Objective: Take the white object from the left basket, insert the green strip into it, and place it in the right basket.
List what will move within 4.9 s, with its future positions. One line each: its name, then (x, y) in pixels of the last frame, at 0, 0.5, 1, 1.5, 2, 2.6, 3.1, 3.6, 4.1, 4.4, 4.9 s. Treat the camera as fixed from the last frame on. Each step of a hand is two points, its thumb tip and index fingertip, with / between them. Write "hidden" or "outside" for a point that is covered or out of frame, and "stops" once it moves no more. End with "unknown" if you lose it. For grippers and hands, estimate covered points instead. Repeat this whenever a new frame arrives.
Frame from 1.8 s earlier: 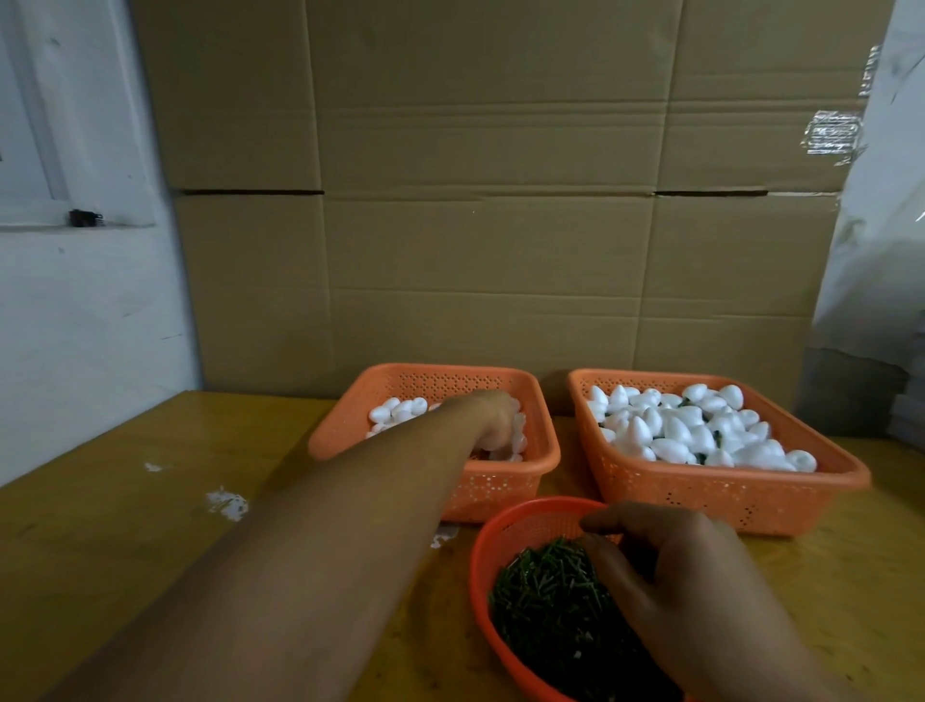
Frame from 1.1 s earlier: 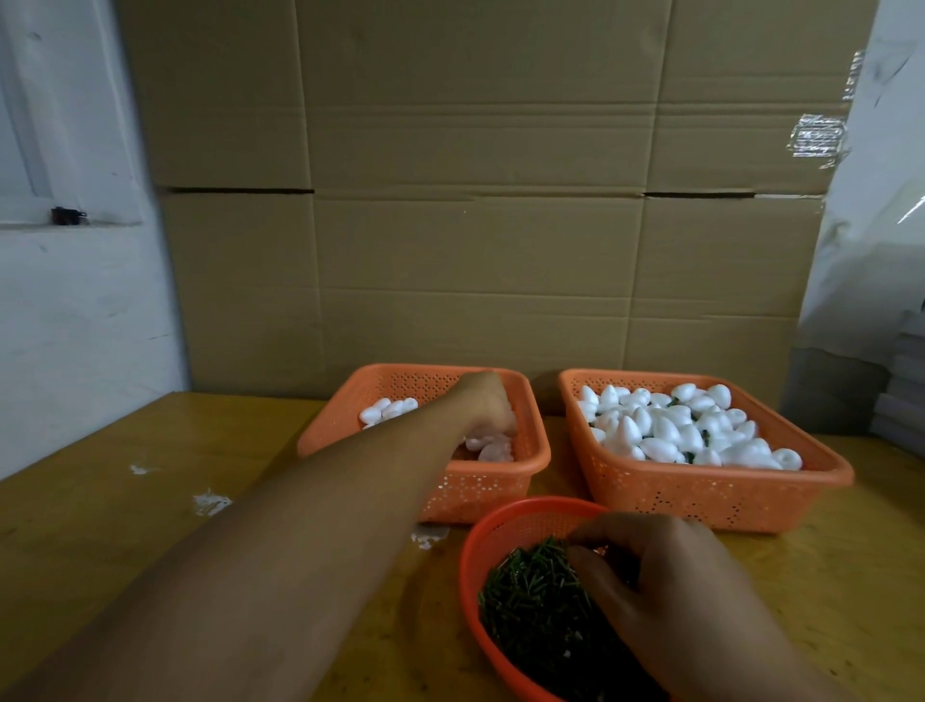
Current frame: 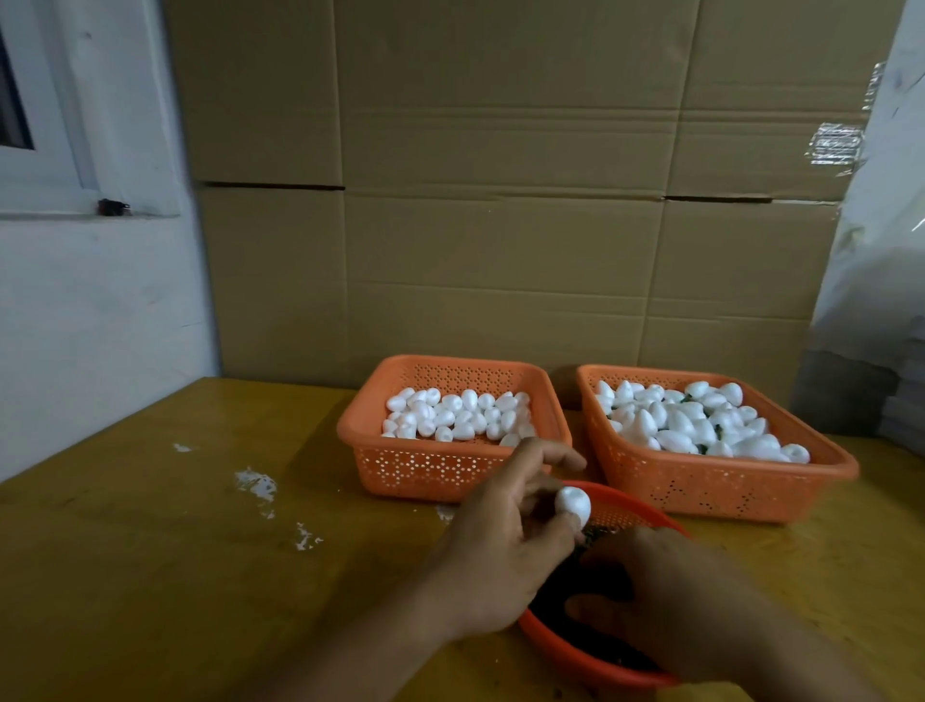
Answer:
white foam bud: (572, 505) (582, 498) (568, 489) (547, 487) (540, 483) (539, 487) (548, 499) (555, 494) (562, 473) stops
left hand: (583, 508)/(592, 474) (597, 521)/(608, 483) (579, 498)/(593, 459) (559, 475)/(548, 474) (545, 448)/(560, 489) (543, 442)/(551, 496) (561, 458)/(557, 513) (572, 457)/(570, 499) (572, 472)/(582, 482) (579, 471)/(577, 492) (582, 472)/(583, 490)
right hand: (564, 604)/(575, 583) (574, 585)/(580, 564) (589, 542)/(583, 547) (579, 527)/(594, 523) (577, 512)/(569, 496) (580, 513)/(559, 492) (566, 527)/(555, 506) (566, 523)/(557, 513) (574, 512)/(569, 510) (568, 511)/(566, 508) (567, 509)/(564, 516)

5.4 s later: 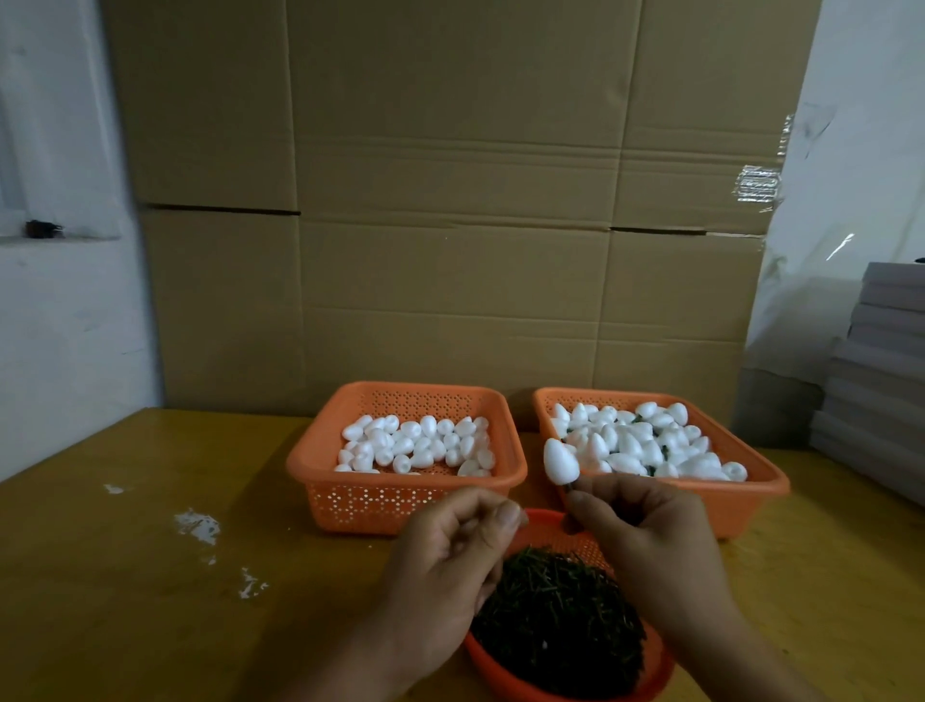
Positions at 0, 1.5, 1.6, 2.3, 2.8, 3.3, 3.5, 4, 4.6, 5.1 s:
white foam bud: hidden hidden hidden hidden hidden hidden (476, 434) (486, 470) (495, 532) (490, 534)
left hand: (518, 501)/(530, 532) (518, 525)/(512, 532) (494, 501)/(491, 498) (465, 450)/(479, 448) (472, 461)/(479, 451) (466, 467)/(470, 462) (473, 436)/(484, 429) (494, 471)/(514, 442) (508, 551)/(517, 515) (489, 528)/(515, 491)
right hand: (569, 499)/(560, 505) (586, 480)/(607, 515) (560, 516)/(592, 551) (535, 569)/(540, 564) (537, 576)/(537, 559) (541, 573)/(537, 557) (543, 569)/(546, 563) (543, 579)/(537, 572) (507, 647)/(532, 622) (544, 609)/(542, 617)

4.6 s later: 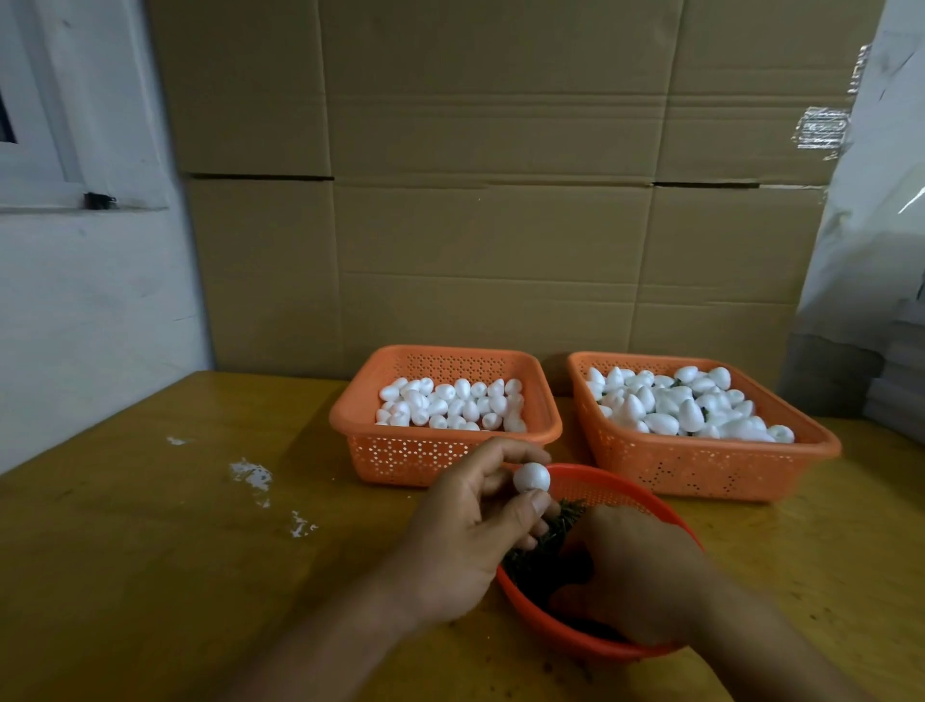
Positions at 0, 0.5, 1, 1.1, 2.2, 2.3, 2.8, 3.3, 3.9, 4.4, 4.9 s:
white foam bud: (532, 479) (527, 480) (511, 479) (503, 478) (510, 506) (512, 505) (531, 470) (531, 473) (530, 466) (611, 412) (675, 391)
short green strip: hidden hidden (578, 496) (573, 475) (526, 511) (526, 513) hidden hidden hidden (623, 434) hidden
left hand: (545, 496)/(554, 464) (527, 473)/(552, 440) (510, 445)/(525, 472) (506, 441)/(513, 484) (524, 459)/(505, 512) (529, 460)/(508, 512) (553, 474)/(551, 466) (543, 471)/(551, 470) (551, 476)/(550, 465) (553, 504)/(556, 466) (561, 510)/(563, 496)
right hand: (542, 589)/(566, 569) (579, 556)/(577, 563) (589, 514)/(586, 512) (577, 494)/(576, 470) (530, 536)/(521, 510) (528, 536)/(519, 508) (532, 523)/(533, 507) (535, 525)/(531, 505) (530, 523)/(531, 515) (611, 452)/(611, 455) (693, 404)/(693, 427)

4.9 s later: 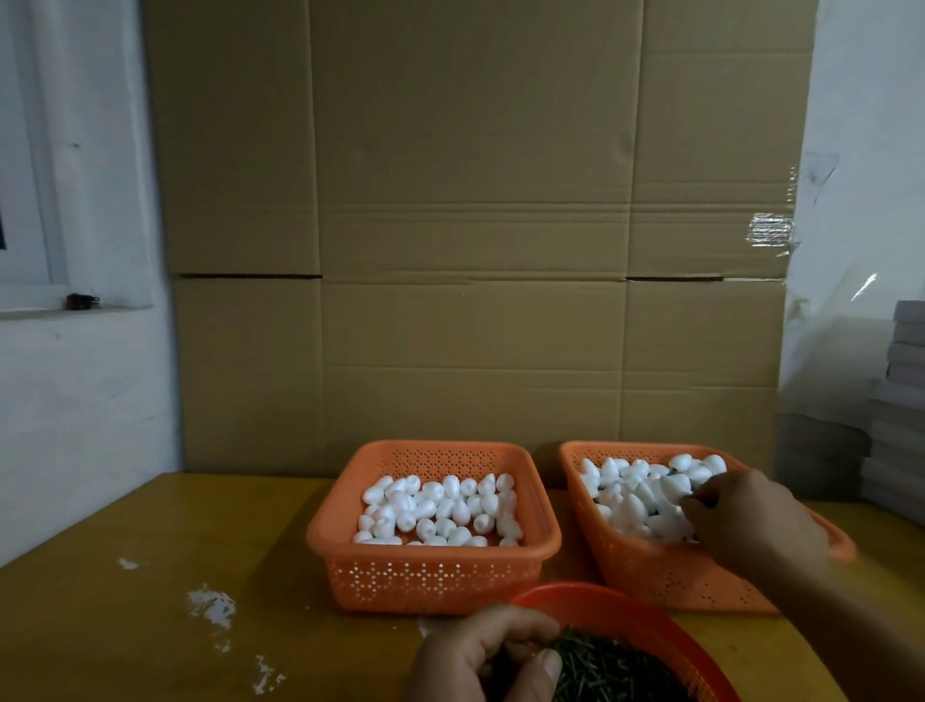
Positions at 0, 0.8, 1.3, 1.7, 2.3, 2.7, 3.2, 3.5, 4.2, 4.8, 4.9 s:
white foam bud: (675, 489) (666, 497) (658, 503) stops
white foam bud: hidden hidden hidden hidden hidden hidden hidden (495, 486) (526, 589) (548, 626) (549, 625)
left hand: (572, 657)/(573, 640) (547, 670)/(557, 624) (444, 545)/(486, 518) (462, 504)/(464, 504) (492, 537)/(492, 498) (483, 530)/(471, 479) (496, 541)/(491, 472) (483, 506)/(491, 511) (540, 593)/(553, 576) (574, 667)/(575, 610) (577, 652)/(574, 614)
right hand: (695, 503)/(699, 530) (696, 502)/(699, 540) (613, 641)/(577, 630) (599, 665)/(562, 667) (600, 672)/(557, 654) (585, 662)/(556, 638) (598, 671)/(561, 630) (605, 669)/(568, 643) (582, 690)/(556, 651) (570, 698)/(557, 655) (574, 690)/(562, 666)

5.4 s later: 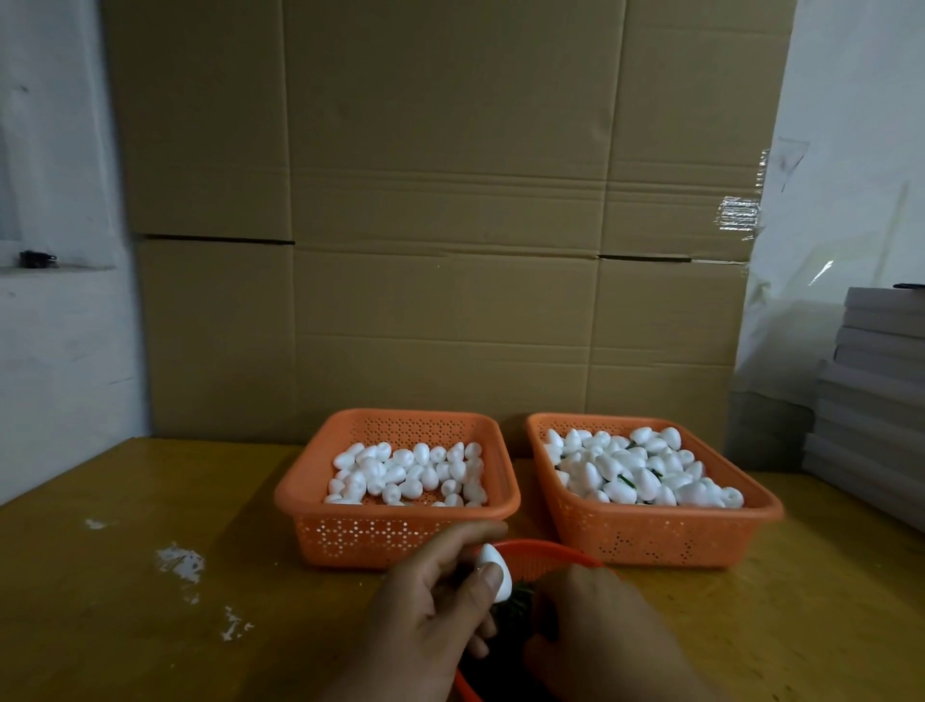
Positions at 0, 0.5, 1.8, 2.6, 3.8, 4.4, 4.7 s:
white foam bud: (494, 572) (490, 578) (473, 573) (475, 587) (477, 554) (513, 520) (620, 474)
short green strip: hidden hidden (494, 574) hidden hidden (534, 541) (635, 497)
left hand: (498, 575)/(512, 533) (496, 560)/(499, 573) (478, 531)/(490, 580) (492, 561)/(483, 588) (491, 556)/(496, 548) (492, 536)/(507, 536) (496, 568)/(513, 568)
right hand: (524, 625)/(527, 613) (550, 593)/(522, 590) (496, 604)/(504, 581) (482, 607)/(476, 584) (487, 592)/(486, 583) (530, 560)/(528, 553) (632, 507)/(634, 499)

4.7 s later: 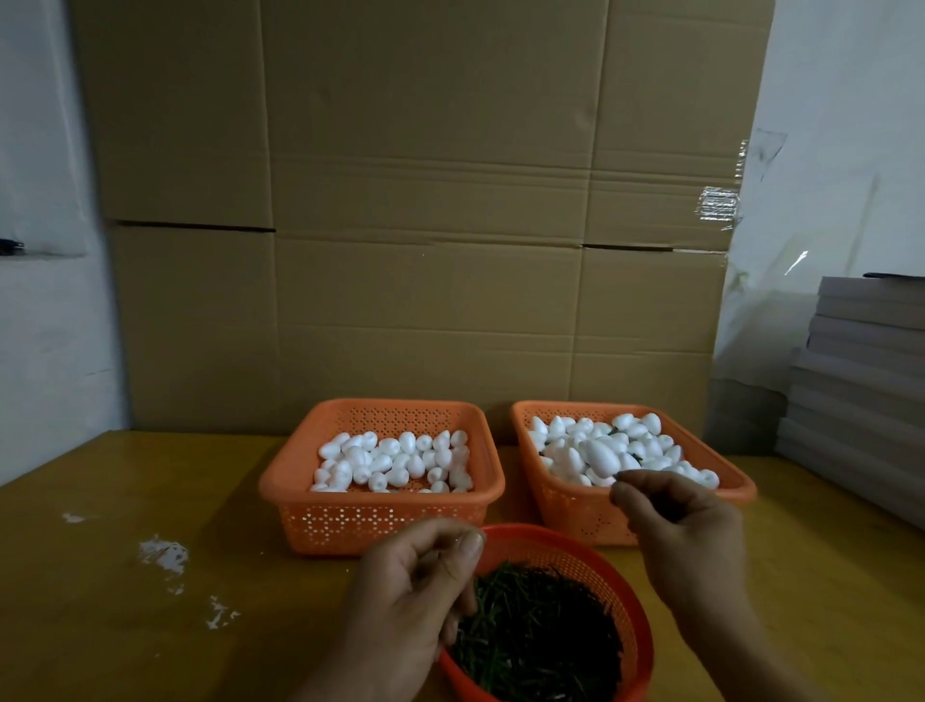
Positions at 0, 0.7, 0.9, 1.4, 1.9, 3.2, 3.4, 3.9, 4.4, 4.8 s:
short green strip: (616, 479) hidden hidden hidden (664, 469) stops
white foam bud: hidden hidden hidden hidden hidden (458, 455) (455, 501) (471, 561) (485, 561) (467, 533)
left hand: (480, 549)/(497, 549) (488, 555)/(505, 555) (489, 553)/(507, 556) (415, 449)/(422, 458) (457, 469)/(460, 456) (481, 459)/(456, 455) (478, 510)/(464, 496) (494, 598)/(497, 549) (506, 592)/(510, 546) (488, 536)/(492, 521)
right hand: (613, 489)/(615, 482) (652, 489)/(656, 465) (645, 487)/(658, 462) (643, 484)/(646, 445) (554, 538)/(538, 491) (527, 549)/(519, 504) (516, 556)/(511, 510) (496, 610)/(512, 604) (500, 619)/(511, 608) (515, 571)/(507, 570)

